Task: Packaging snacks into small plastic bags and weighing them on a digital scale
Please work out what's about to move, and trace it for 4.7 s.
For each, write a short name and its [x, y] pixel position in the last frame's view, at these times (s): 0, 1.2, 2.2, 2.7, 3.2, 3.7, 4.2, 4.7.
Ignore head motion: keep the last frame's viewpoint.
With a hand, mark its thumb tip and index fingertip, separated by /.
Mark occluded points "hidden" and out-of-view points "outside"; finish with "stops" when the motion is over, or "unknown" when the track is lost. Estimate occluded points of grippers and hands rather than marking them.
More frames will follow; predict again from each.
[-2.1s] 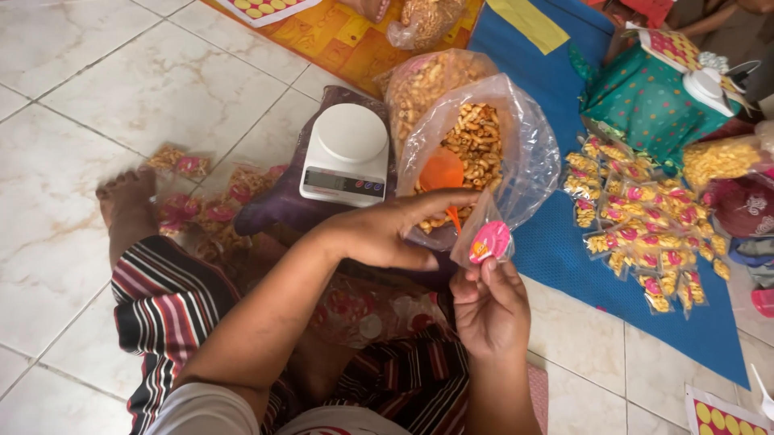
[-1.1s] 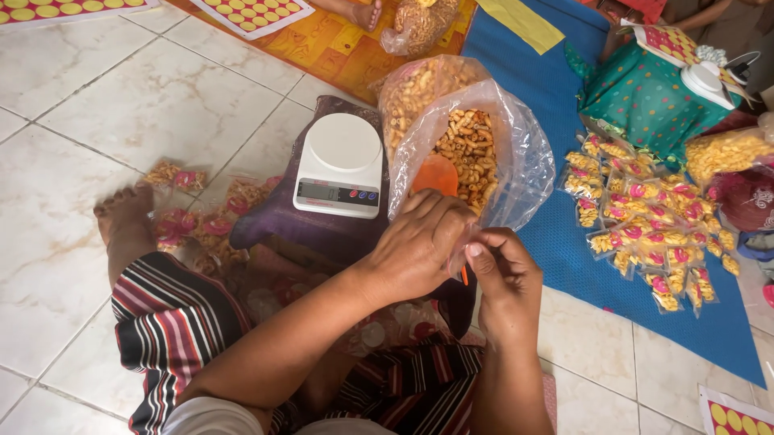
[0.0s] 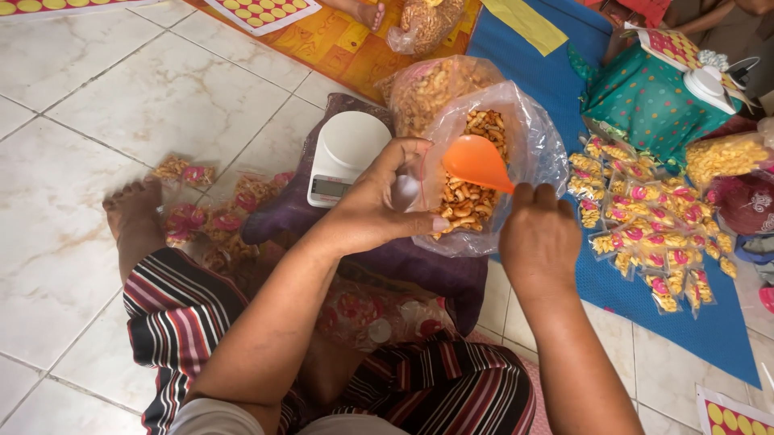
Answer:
orange plastic scoop: [483, 166] [528, 169] [518, 167] [476, 172] [527, 174] [523, 167] [491, 185] [489, 194]
small clear bag with pink label: [411, 191] [462, 192] [478, 184] [467, 183] [472, 195] [478, 192] [472, 203] [466, 212]
left hand: [445, 228]/[434, 151] [461, 206]/[448, 171] [489, 194]/[471, 134] [473, 198]/[461, 116] [467, 207]/[458, 133] [477, 206]/[466, 132] [470, 206]/[482, 143] [476, 233]/[468, 164]
right hand: [527, 207]/[525, 199] [576, 217]/[566, 199] [548, 212]/[551, 197] [505, 207]/[502, 203] [586, 227]/[581, 213] [583, 226]/[574, 215] [529, 227]/[516, 218] [522, 238]/[514, 230]

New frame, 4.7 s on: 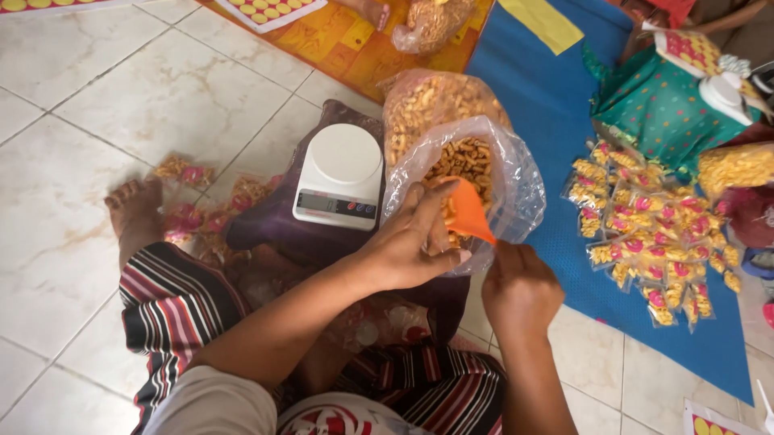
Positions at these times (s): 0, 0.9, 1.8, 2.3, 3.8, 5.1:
orange plastic scoop: [470, 214] [493, 226] [446, 210] [446, 210] [446, 210] [439, 266]
small clear bag with pink label: [445, 232] [458, 225] [455, 229] [457, 247] [430, 277] [384, 232]
left hand: [454, 254]/[451, 182] [462, 239]/[449, 171] [470, 249]/[440, 175] [462, 251]/[462, 198] [432, 291]/[436, 240] [407, 245]/[379, 182]
right hand: [505, 257]/[497, 249] [523, 273]/[526, 268] [463, 246]/[474, 218] [445, 257]/[451, 253] [441, 284]/[438, 272] [492, 323]/[475, 291]

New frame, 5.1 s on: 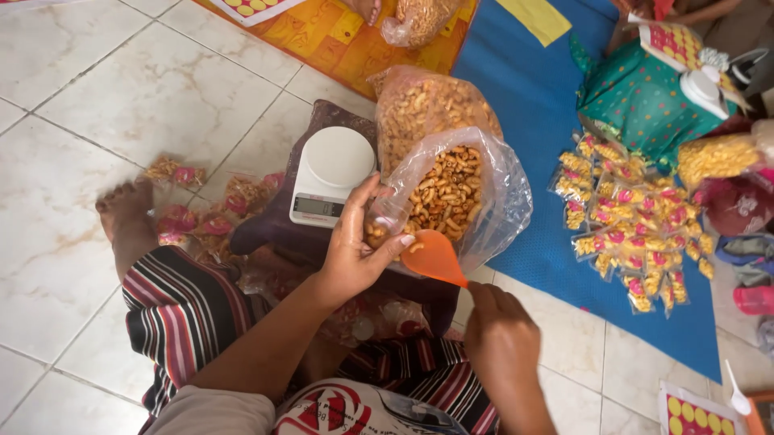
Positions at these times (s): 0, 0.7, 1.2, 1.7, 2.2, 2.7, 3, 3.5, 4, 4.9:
orange plastic scoop: [438, 260] [492, 223] [488, 222] [455, 201] [428, 213] stops
small clear bag with pink label: [382, 227] [432, 229] [447, 220] [446, 231] [463, 255] [515, 365] [490, 292] [456, 316] [458, 315] [456, 307]
left hand: [406, 239]/[375, 177] [429, 245]/[424, 188] [449, 236]/[438, 179] [449, 239]/[438, 187] [469, 296]/[448, 203] [452, 273]/[462, 226] [455, 275]/[467, 241] [460, 297]/[468, 286] [458, 296]/[471, 278] [457, 291]/[465, 267]
right hand: [491, 312]/[473, 282] [537, 290]/[532, 271] [525, 290]/[520, 277] [480, 247]/[489, 231] [483, 259]/[488, 255] [505, 332]/[507, 343] [503, 293]/[501, 283] [470, 319]/[468, 297] [481, 311]/[489, 294] [463, 308]/[472, 292]

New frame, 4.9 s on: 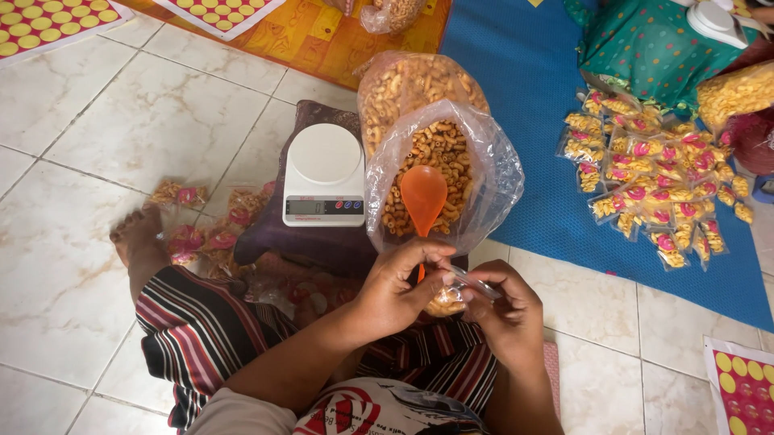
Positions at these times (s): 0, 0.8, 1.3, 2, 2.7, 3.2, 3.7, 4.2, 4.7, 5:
small clear bag with pink label: [450, 295] [435, 307] [363, 285] [312, 141] [299, 142] [301, 141] [191, 167] hidden hidden hidden
small clear bag with pink label: hidden hidden hidden hidden hidden hidden hidden hidden [459, 309] [437, 275]
left hand: [449, 278]/[453, 254] [433, 299]/[449, 257] [364, 273]/[388, 263] [305, 173]/[312, 161] [214, 158]/[213, 141] [289, 175]/[295, 152] [181, 162]/[165, 161] [192, 160]/[192, 144] [440, 335]/[462, 273] [406, 269]/[419, 241]
right hand: [463, 295]/[470, 277] [456, 310]/[462, 309] [450, 298]/[449, 292] [415, 325]/[415, 319] [363, 310]/[366, 310] [367, 306]/[363, 290] [349, 310]/[349, 301] [377, 309]/[368, 299] [490, 282]/[483, 281] [481, 276]/[470, 278]

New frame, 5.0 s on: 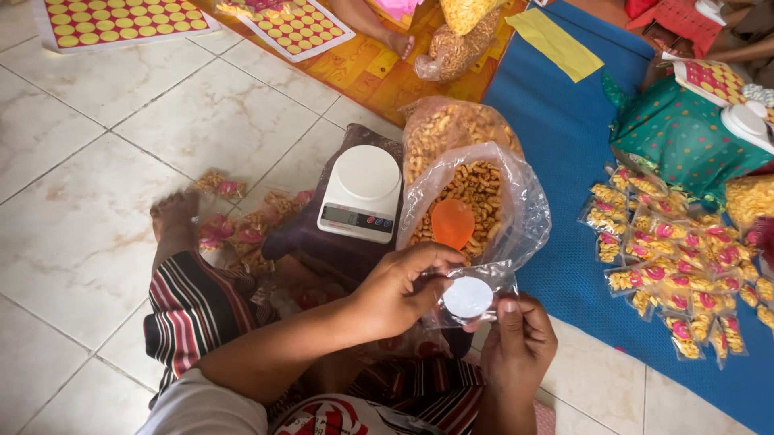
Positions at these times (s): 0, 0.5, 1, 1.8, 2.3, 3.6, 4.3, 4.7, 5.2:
orange plastic scoop: [451, 230] [451, 230] [451, 230] [451, 230] [451, 230] [442, 228] [478, 164] [462, 203] [451, 210]
small clear bag with pink label: [469, 297] [465, 290] [432, 309] [452, 302] [457, 320] [366, 219] [368, 221] [380, 224] [390, 234]
left hand: [442, 285]/[460, 261] [447, 300]/[450, 239] [443, 293]/[428, 291] [446, 327]/[472, 274] [441, 336]/[477, 285] [386, 230]/[395, 176] [385, 244]/[387, 175] [399, 254]/[402, 187] [407, 263]/[407, 186]
right hand: [509, 307]/[498, 307] [477, 297]/[490, 282] [454, 301]/[454, 279] [450, 328]/[455, 306] [467, 326]/[460, 317] [453, 296]/[455, 262] [474, 195]/[482, 176] [472, 250]/[479, 225] [466, 248]/[471, 238]

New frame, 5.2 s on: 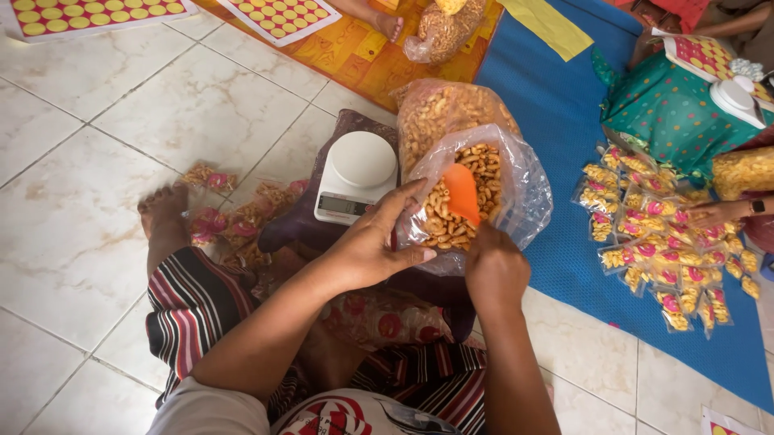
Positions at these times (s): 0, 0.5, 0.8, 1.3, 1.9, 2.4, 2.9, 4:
orange plastic scoop: [462, 199] [486, 213] [530, 223] [517, 216] [557, 214] [556, 213] [486, 217] [491, 222]
small clear bag with pink label: [410, 227] [440, 231] [471, 231] [478, 223] [473, 221] [481, 251] [452, 267] [463, 229]
left hand: [429, 256]/[425, 178] [452, 254]/[450, 181] [479, 251]/[474, 182] [489, 235]/[472, 175] [489, 245]/[484, 200] [481, 260]/[468, 261] [457, 258]/[448, 255] [464, 243]/[468, 181]
right hand: [478, 237]/[483, 227] [517, 258]/[514, 250] [576, 287]/[580, 272] [547, 287]/[548, 268] [531, 268]/[526, 258] [491, 269]/[506, 248] [491, 277]/[499, 258] [510, 266]/[510, 263]

